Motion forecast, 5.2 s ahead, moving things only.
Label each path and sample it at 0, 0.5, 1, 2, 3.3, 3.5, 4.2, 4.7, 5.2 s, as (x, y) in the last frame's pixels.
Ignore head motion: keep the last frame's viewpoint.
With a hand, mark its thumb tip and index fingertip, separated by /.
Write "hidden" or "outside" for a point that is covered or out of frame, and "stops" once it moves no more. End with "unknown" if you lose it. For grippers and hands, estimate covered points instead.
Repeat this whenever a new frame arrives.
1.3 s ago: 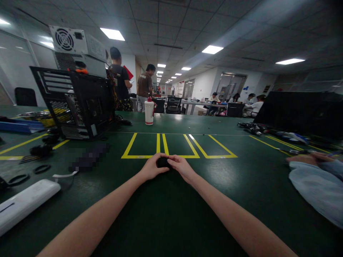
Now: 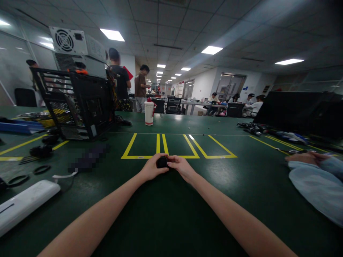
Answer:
left hand: (168, 169)/(169, 156) (167, 169)/(168, 156) (168, 169)/(168, 158) (168, 169)/(163, 158) (167, 171)/(159, 163) (167, 170)/(159, 164) (167, 170)/(160, 159) (166, 170)/(167, 152) (163, 169)/(166, 151)

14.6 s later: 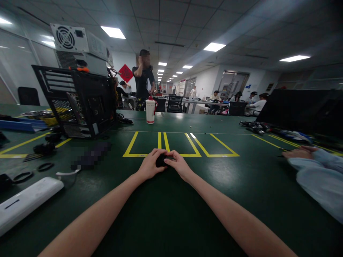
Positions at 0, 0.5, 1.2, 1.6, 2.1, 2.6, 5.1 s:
right hand: (167, 160)/(166, 155) (166, 161)/(167, 155) (166, 161)/(166, 153) (166, 162)/(166, 154) (166, 161)/(167, 154) (168, 160)/(168, 152) (189, 171)/(186, 168)

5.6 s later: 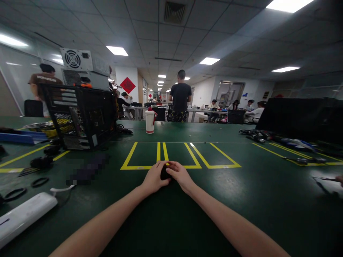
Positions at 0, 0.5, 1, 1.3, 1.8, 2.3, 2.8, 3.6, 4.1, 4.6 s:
right hand: (168, 170)/(168, 163) (168, 178)/(168, 170) (168, 177)/(167, 170) (168, 181)/(168, 172) (167, 179)/(167, 171) (168, 176)/(167, 170) (168, 176)/(168, 171) (167, 182)/(168, 172) stops

